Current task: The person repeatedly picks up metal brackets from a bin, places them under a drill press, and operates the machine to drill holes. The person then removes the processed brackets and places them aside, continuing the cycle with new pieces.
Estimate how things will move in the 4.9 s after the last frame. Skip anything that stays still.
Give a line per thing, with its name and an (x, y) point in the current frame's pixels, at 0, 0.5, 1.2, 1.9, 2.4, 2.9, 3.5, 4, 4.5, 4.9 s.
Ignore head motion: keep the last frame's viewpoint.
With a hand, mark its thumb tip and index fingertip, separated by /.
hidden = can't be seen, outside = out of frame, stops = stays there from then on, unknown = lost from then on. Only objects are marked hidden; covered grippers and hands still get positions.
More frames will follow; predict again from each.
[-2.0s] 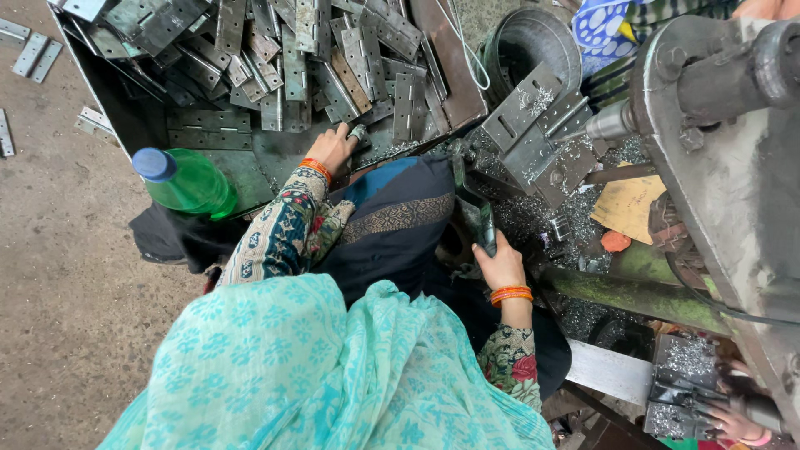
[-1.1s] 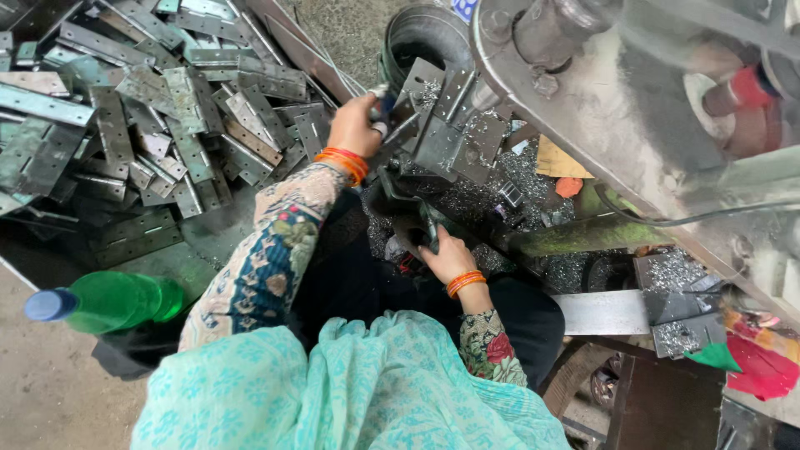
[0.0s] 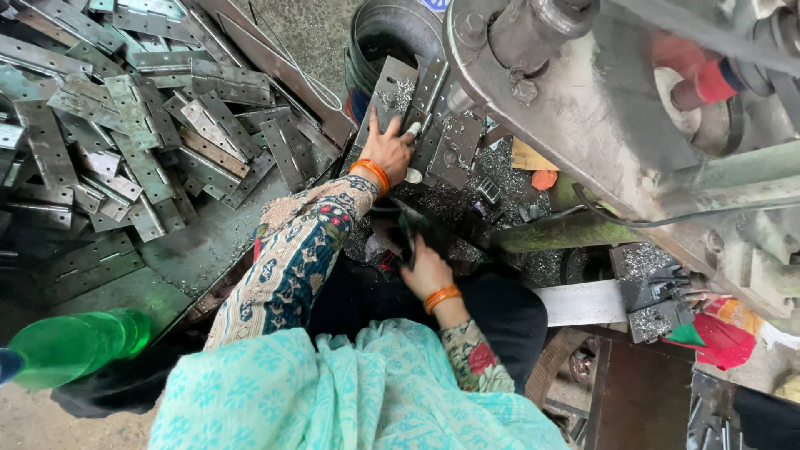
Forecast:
dark metal feed lever handle: (408, 240) (419, 227) (410, 244) (403, 248) (412, 227) (416, 220) (418, 228) (418, 228) (399, 242) (394, 248)
grey steel hinge: (416, 138) (423, 124) (430, 114) (434, 99) (419, 112) (419, 147) (447, 147) (415, 142) (413, 134) (415, 122)
left hand: (402, 164)/(408, 150) (411, 159)/(409, 150) (416, 147)/(418, 141) (423, 140)/(418, 127) (404, 156)/(402, 145) (401, 177)/(398, 165) (416, 142)/(418, 122) (396, 180)/(400, 156) (398, 165)/(403, 154) (406, 154)/(402, 147)
right hand: (397, 266)/(417, 237) (412, 251)/(425, 227) (401, 265)/(418, 237) (395, 271)/(413, 243) (404, 248)/(419, 229) (405, 240)/(421, 221) (464, 178)/(473, 166) (414, 205)/(425, 175) (393, 271)/(414, 233) (383, 270)/(405, 240)

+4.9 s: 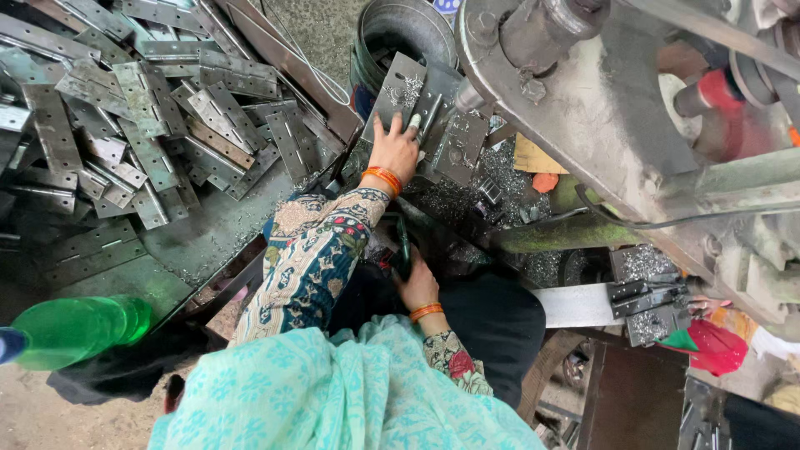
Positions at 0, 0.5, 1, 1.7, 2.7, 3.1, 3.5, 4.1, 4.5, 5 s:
dark metal feed lever handle: (402, 246) (407, 245) (421, 239) (417, 226) (415, 228) (414, 229) (416, 232) (420, 224) (408, 242) (414, 239)
grey steel hinge: (429, 122) (437, 110) (448, 96) (440, 91) (440, 91) (440, 91) (440, 91) (440, 91) (447, 74) (448, 73)
grey steel hinge: (295, 143) (295, 143) (295, 143) (286, 132) (290, 130) (319, 126) (434, 151) (430, 133) (433, 127) (433, 121)
left hand: (417, 154)/(414, 147) (424, 142)/(424, 136) (435, 139)/(429, 127) (312, 154)/(302, 137) (303, 153)/(274, 142) (315, 130)/(302, 109) (424, 200)/(424, 174) (420, 176)/(420, 155) (414, 161)/(415, 146) (416, 155)/(412, 152)
right hand: (392, 268)/(414, 239) (397, 270)/(419, 237) (416, 261)/(430, 233) (411, 249)/(424, 226) (410, 250)/(425, 225) (406, 252)/(427, 223) (406, 251)/(422, 228) (412, 245)/(429, 228) (401, 265)/(418, 236) (407, 266)/(428, 232)

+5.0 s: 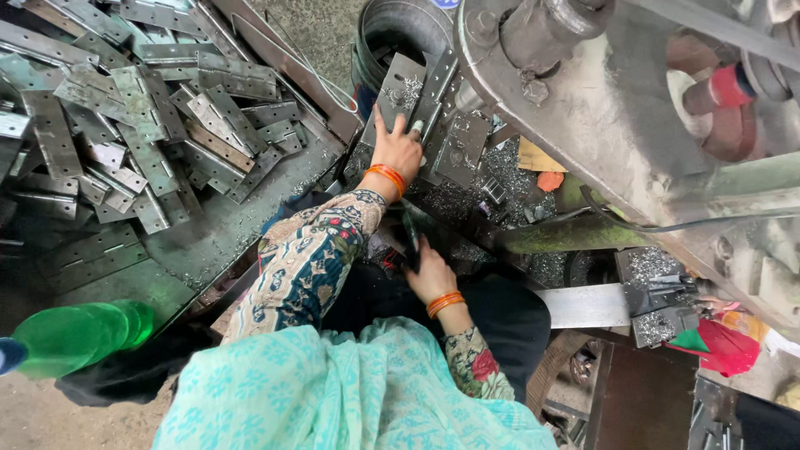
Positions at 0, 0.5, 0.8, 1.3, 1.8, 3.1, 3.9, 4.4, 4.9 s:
grey steel hinge: (426, 122) (429, 111) (427, 119) (434, 119) (438, 104) (421, 127) (438, 167) (418, 150) (425, 134)
left hand: (411, 156)/(408, 152) (417, 151)/(414, 139) (418, 156)/(410, 150) (420, 152)/(417, 147) (426, 142)/(428, 130) (404, 169)/(398, 162) (417, 164)/(417, 149) (406, 153)/(399, 135) (404, 168)/(411, 152)
right hand: (404, 267)/(425, 233) (398, 266)/(415, 238) (410, 254)/(427, 229) (409, 264)/(426, 229) (398, 268)/(416, 242) (403, 243)/(419, 224) (447, 195)/(465, 170) (420, 193)/(425, 166) (401, 267)/(420, 226)

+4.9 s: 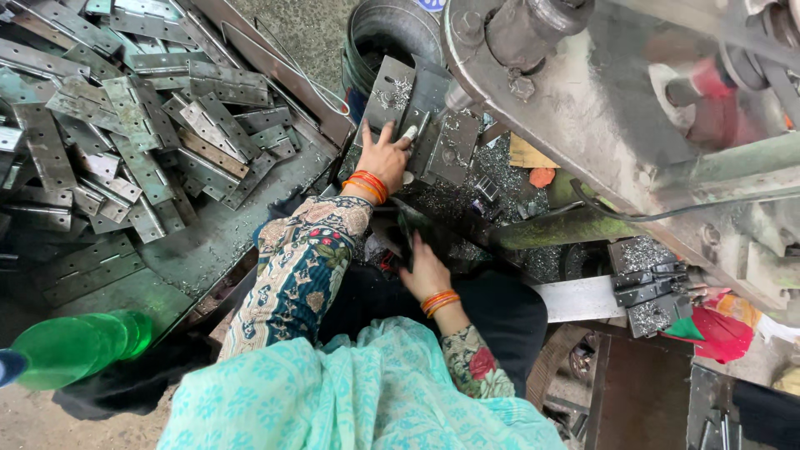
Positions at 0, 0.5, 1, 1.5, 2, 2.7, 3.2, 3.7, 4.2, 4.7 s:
dark metal feed lever handle: (406, 243) (412, 235) (414, 232) (403, 250) (407, 254) (408, 226) stops
grey steel hinge: (419, 138) (419, 128) (421, 114) (423, 110) (436, 95) (420, 89) stops
rusty brown steel hinge: (214, 155) (214, 155) (214, 155) (214, 155) (214, 155) (187, 153) (210, 151) (415, 151) (408, 138) (410, 137)
left hand: (399, 171)/(406, 156) (405, 157)/(404, 150) (410, 146)/(411, 137) (418, 156)/(413, 138) (429, 136)/(425, 122) (241, 181)/(227, 164) (225, 157)/(224, 146) (396, 179)/(416, 161) (393, 171)/(400, 160) (389, 177)/(410, 170)
right hand: (401, 271)/(418, 229) (406, 258)/(422, 228) (407, 253)/(422, 224) (397, 271)/(415, 241) (395, 277)/(412, 250) (400, 250)/(413, 224) (400, 251)/(414, 226) (398, 250)/(418, 222) stops

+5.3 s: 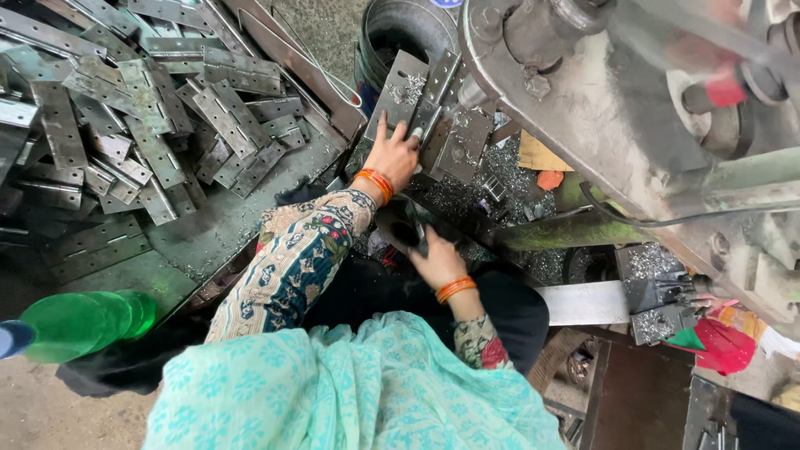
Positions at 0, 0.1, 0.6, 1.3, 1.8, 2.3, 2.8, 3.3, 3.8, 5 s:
dark metal feed lever handle: (419, 231) (420, 226) (414, 239) (424, 228) (408, 248) (409, 239) (417, 225) (417, 219) (420, 229) (403, 246)
rusty brown steel hinge: (425, 130) (425, 126) (431, 114) (438, 108) (438, 109) (441, 87) (431, 103) (423, 139) (428, 170) (423, 133)
left hand: (409, 163)/(411, 155) (412, 159)/(410, 154) (414, 147)/(414, 140) (418, 150)/(420, 143) (425, 155)/(427, 145) (428, 129)/(429, 119) (418, 143)/(418, 128) (401, 172)/(397, 162) (402, 149)/(398, 139) (406, 174)/(407, 157)
right hand: (410, 253)/(428, 227) (414, 249)/(431, 225) (407, 255)/(426, 226) (412, 248)/(429, 223) (401, 274)/(420, 246) (401, 263)/(420, 234) (409, 249)/(425, 228) (407, 238)/(423, 216) (443, 202)/(455, 180) (391, 268)/(414, 237)

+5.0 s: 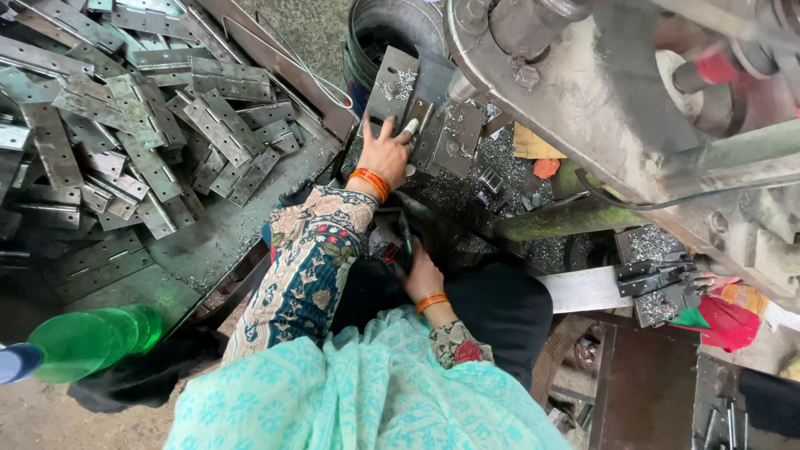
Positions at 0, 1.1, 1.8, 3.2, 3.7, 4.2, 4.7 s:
dark metal feed lever handle: (405, 243) (418, 225) (413, 232) (413, 222) stops
rusty brown steel hinge: (420, 127) (418, 114) (422, 98) hidden (424, 83) stops
silver steel hinge: (224, 126) (224, 126) (224, 126) (224, 126) (224, 126) (206, 121) (344, 132)
left hand: (404, 170)/(405, 152) (413, 152)/(409, 146) (414, 139)/(415, 132) unknown
right hand: (395, 265)/(416, 233) (411, 249)/(428, 220) (406, 256)/(423, 227) (407, 246)/(425, 216) stops

